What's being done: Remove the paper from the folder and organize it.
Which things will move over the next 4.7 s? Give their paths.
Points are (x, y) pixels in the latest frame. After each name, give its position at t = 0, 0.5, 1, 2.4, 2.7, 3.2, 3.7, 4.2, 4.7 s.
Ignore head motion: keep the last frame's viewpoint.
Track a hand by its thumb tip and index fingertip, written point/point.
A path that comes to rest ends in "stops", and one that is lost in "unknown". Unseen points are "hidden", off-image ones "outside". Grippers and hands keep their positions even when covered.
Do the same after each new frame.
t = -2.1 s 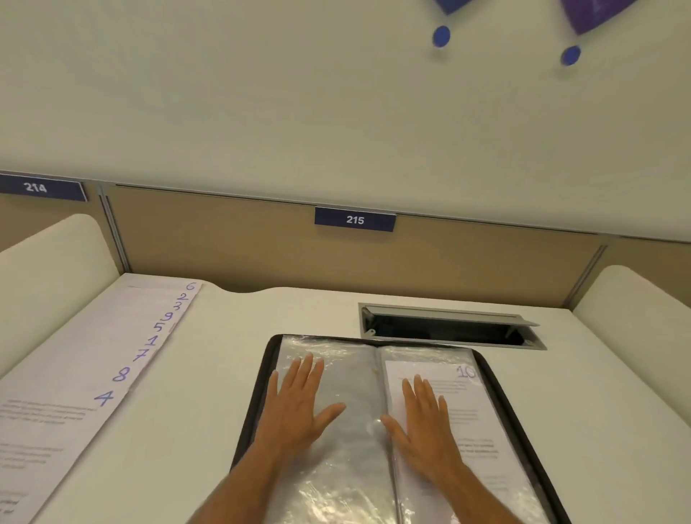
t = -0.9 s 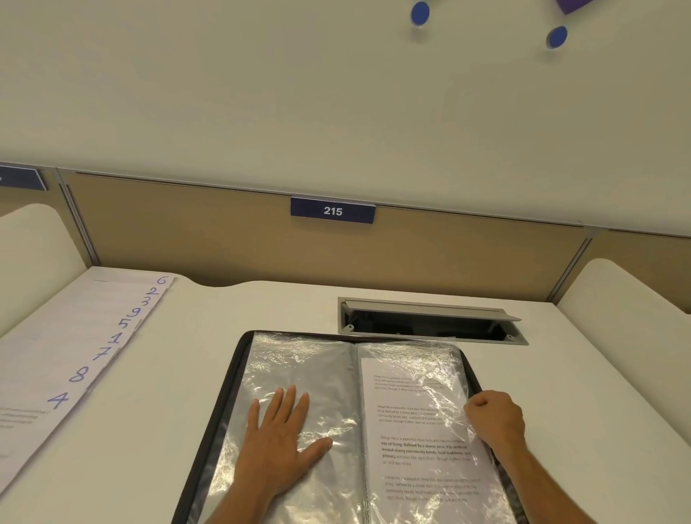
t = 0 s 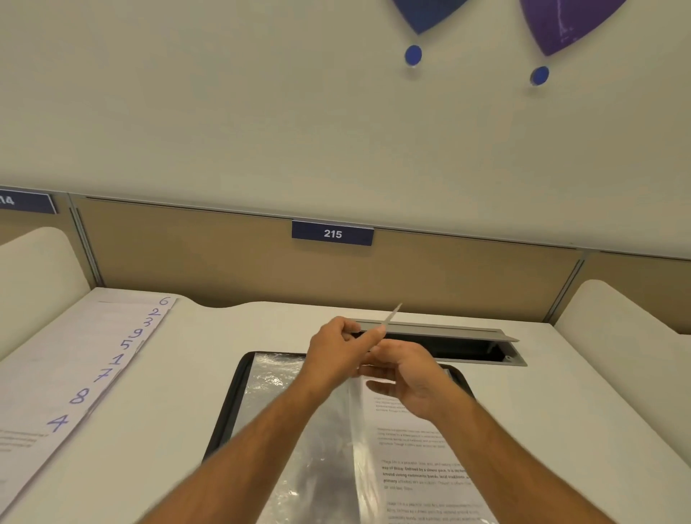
black folder with clear plastic sleeves: (354, 445) (357, 451) (359, 453) (359, 428) stops
left hand: (379, 330)/(360, 330) (273, 363)/(272, 345) (240, 414)/(234, 382) (374, 428)/(357, 405) stops
right hand: (372, 351)/(358, 349) (379, 378)/(375, 380) (397, 439)/(415, 406) (413, 411)/(412, 391) (404, 387)/(406, 377) (402, 399)/(402, 388) (397, 372)/(400, 375) (397, 378)/(395, 365) (397, 388)/(396, 380)

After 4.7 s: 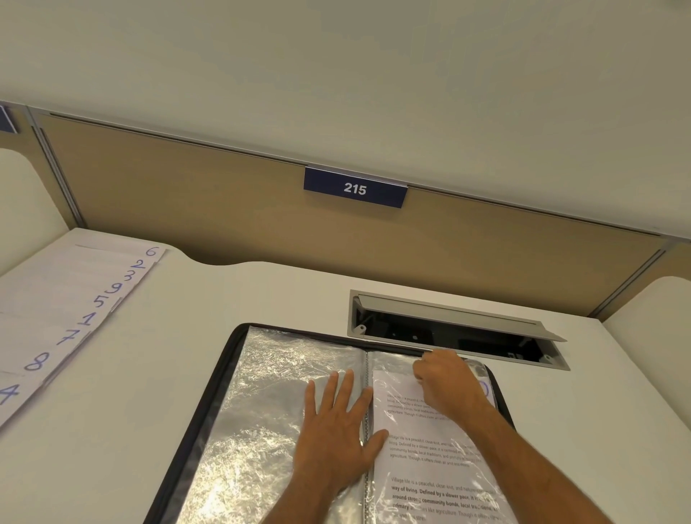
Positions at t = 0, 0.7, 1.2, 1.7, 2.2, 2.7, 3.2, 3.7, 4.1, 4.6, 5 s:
printed sheet numbered 10: (434, 456) (434, 456) (434, 456) (434, 426) (427, 381) (428, 321) (445, 281) (416, 296) (330, 336) (98, 390) outside
left hand: (385, 432)/(365, 401) (382, 429)/(365, 400) (382, 429)/(366, 398) (393, 439)/(364, 394) (395, 441)/(362, 394) (394, 443)/(361, 395) (393, 428)/(358, 368) (352, 323)/(311, 273) (258, 316)/(262, 326) (26, 337)/(26, 345) outside
right hand: (416, 386)/(415, 376) (422, 365)/(420, 369) (416, 391)/(417, 381) (418, 354)/(414, 355) (415, 303)/(415, 306) (434, 257)/(441, 261) (476, 221)/(474, 225) (435, 236)/(428, 238) (380, 240)/(420, 182) (193, 369)/(198, 347) outside

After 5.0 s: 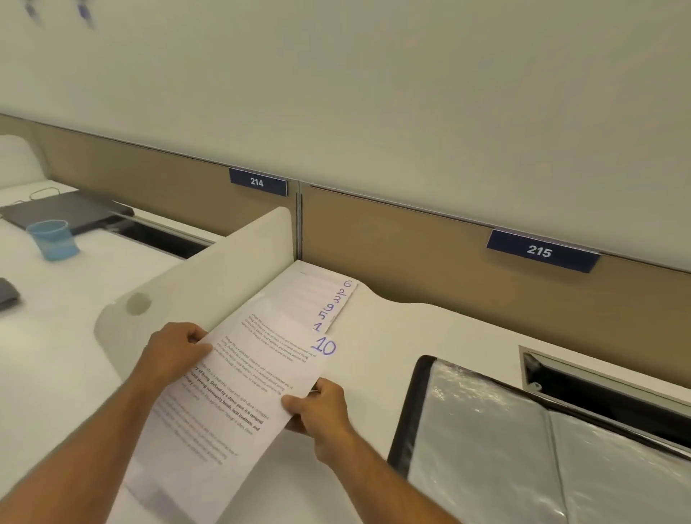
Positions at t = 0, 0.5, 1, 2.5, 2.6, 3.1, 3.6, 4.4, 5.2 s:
black folder with clear plastic sleeves: (555, 459) (555, 459) (555, 459) (548, 519) (549, 521) outside outside outside outside
printed sheet numbered 10: (229, 402) (187, 432) (186, 435) (260, 410) stops
left hand: (205, 346)/(210, 346) (153, 387)/(163, 378) (151, 396)/(153, 378) (464, 476)/(433, 411) (467, 477)/(434, 411) (562, 519)/(506, 440) outside/(587, 466) outside/(665, 481) outside/(689, 481)
right hand: (283, 407)/(288, 391) (241, 437)/(256, 422) (237, 436)/(257, 427) (552, 520)/(584, 478) (557, 523)/(587, 479) outside/(685, 523) outside outside outside

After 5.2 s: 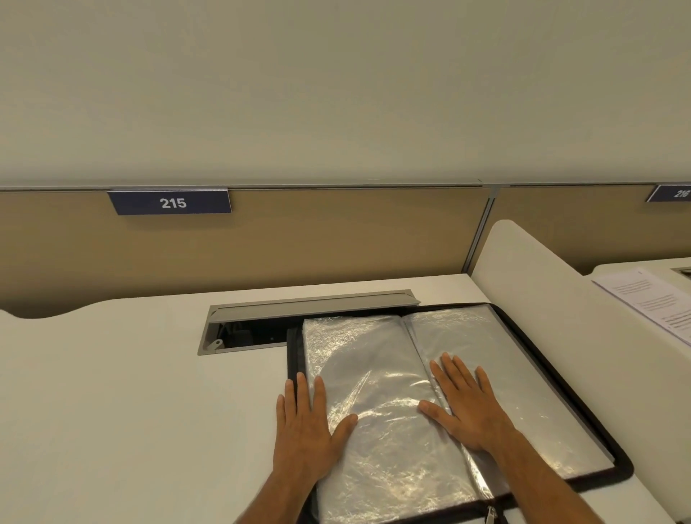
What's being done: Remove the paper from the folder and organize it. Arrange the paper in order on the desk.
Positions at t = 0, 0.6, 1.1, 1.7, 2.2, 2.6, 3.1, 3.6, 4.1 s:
black folder with clear plastic sleeves: (443, 408) (427, 368) stops
left hand: (353, 415)/(317, 371) (290, 431)/(267, 376) (76, 487)/(83, 402) outside outside outside outside outside outside
right hand: (425, 404)/(435, 359) (363, 409)/(386, 358) (133, 470)/(200, 387) outside outside outside outside outside outside

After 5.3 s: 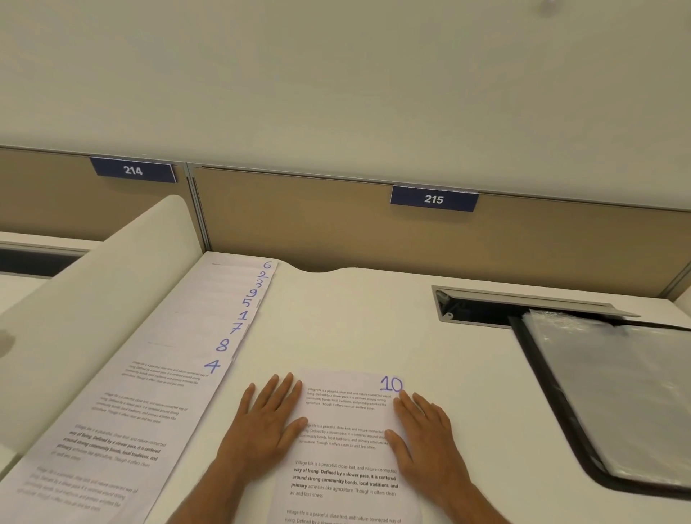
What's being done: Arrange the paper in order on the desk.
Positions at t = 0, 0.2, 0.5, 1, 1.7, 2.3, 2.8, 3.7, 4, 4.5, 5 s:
printed sheet numbered 9: (219, 287) (219, 287) (219, 287) (219, 287) (219, 287) (224, 282) (228, 266) (277, 241) (320, 276) (345, 373) (350, 433)
left hand: (298, 422)/(294, 393) (298, 423)/(292, 396) (299, 410)/(296, 379) (237, 323)/(228, 305) (243, 316)/(231, 289) (243, 316)/(231, 286) (236, 317)/(223, 287) (261, 257)/(228, 237) (271, 259)/(268, 256) (300, 330)/(298, 334) (302, 390)/(292, 401)
right hand: (391, 438)/(398, 416) (391, 431)/(396, 397) (387, 423)/(394, 398) (298, 318)/(302, 308) (247, 291)/(256, 284) (245, 278)/(249, 278) (248, 235)/(250, 236) (299, 195)/(303, 196) (357, 208)/(357, 211) (390, 370)/(390, 356) (398, 425)/(411, 408)

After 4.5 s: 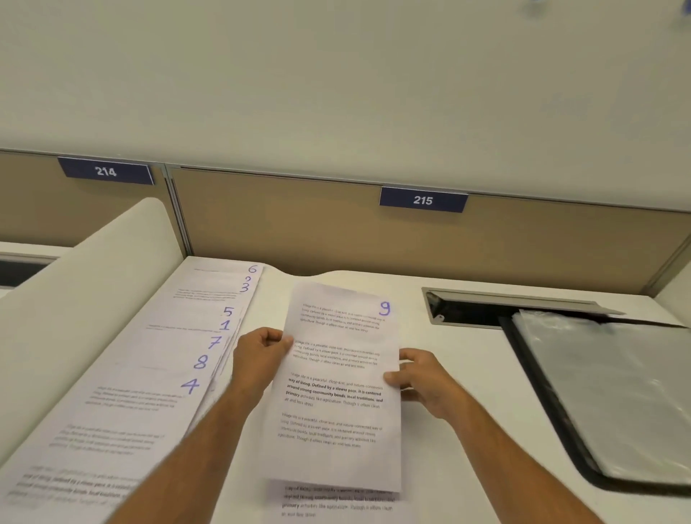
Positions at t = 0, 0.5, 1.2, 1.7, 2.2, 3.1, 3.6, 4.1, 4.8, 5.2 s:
printed sheet numbered 9: (338, 384) (345, 448) (341, 464) (341, 462) (339, 422) stops
printed sheet numbered 8: (157, 357) (157, 357) (157, 357) (157, 357) (157, 357) (157, 357) (157, 351) (157, 347) (192, 280) (203, 272)
left hand: (289, 340)/(287, 344) (293, 403)/(282, 416) (295, 418)/(281, 429) (294, 417)/(276, 421) (265, 392)/(256, 400) (185, 391)/(150, 361) (181, 389)/(146, 358) (174, 391)/(132, 359) (175, 394)/(132, 361) (206, 337)/(153, 304)
right hand: (384, 378)/(384, 364) (394, 437)/(406, 418) (390, 455)/(410, 437) (390, 452)/(407, 439) (360, 396)/(375, 404) (201, 366)/(211, 345) (194, 351)/(196, 356) (197, 300)/(200, 302) (231, 222)/(232, 229) (248, 216)/(251, 222)

